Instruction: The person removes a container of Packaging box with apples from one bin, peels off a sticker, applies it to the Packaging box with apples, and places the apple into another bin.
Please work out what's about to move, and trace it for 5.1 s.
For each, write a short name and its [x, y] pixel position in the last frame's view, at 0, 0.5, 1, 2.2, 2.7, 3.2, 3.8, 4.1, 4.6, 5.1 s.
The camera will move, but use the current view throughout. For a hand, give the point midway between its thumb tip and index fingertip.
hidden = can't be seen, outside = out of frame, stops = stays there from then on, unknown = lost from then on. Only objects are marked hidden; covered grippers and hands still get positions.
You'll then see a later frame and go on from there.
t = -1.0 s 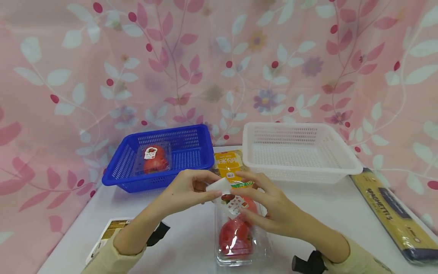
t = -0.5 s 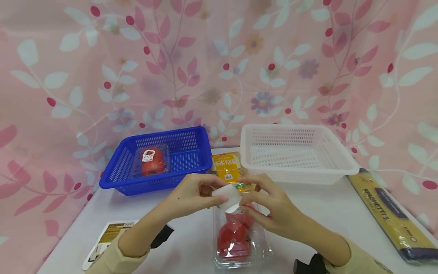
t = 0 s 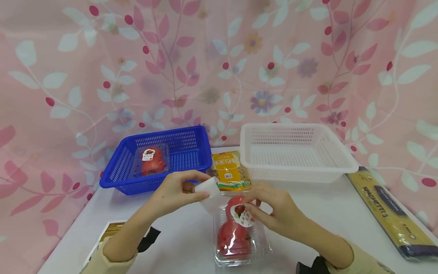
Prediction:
white and red fruit sticker: [242, 215] [246, 204] [241, 209] [238, 213] [238, 214] [235, 214] [235, 219] stops
white sticker backing strip: [209, 193] [185, 222] [182, 229] [183, 224] stops
left hand: [208, 190] [189, 214] [183, 219] [238, 231] [238, 236] [239, 251] [240, 253] [240, 253] [236, 255] [226, 244]
right hand: [242, 209] [248, 199] [243, 204] [239, 210] [238, 209] [233, 213] [231, 224] [231, 221] [235, 215] [247, 206]

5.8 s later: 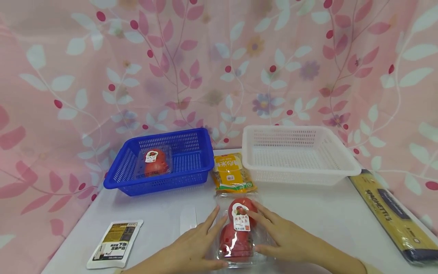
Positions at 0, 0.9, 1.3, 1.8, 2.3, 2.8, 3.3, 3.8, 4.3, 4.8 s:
clear plastic box of red apples: [240, 231] [239, 227] [238, 224] [227, 204] [210, 172] [195, 148] [188, 146] [186, 148] [185, 153] [185, 156]
white and red fruit sticker: [240, 217] [238, 213] [237, 211] [226, 192] [210, 161] [196, 137] [187, 133] [185, 139] [184, 142] [185, 145]
left hand: [227, 240] [239, 239] [239, 239] [226, 222] [208, 189] [194, 158] [186, 150] [184, 152] stops
right hand: [249, 229] [242, 232] [240, 230] [231, 212] [213, 180] [195, 151] [187, 143] [188, 147] [187, 151] [187, 151]

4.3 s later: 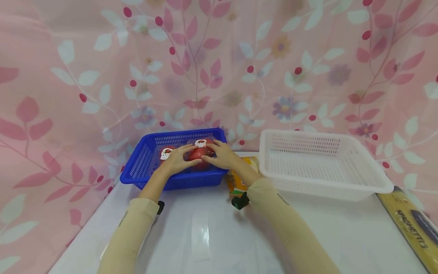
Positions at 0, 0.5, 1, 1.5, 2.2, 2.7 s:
left hand: [197, 153] [197, 152] [196, 158] [196, 159] [197, 163] [196, 163]
right hand: [202, 151] [202, 152] [201, 157] [201, 158] [202, 162] [203, 158]

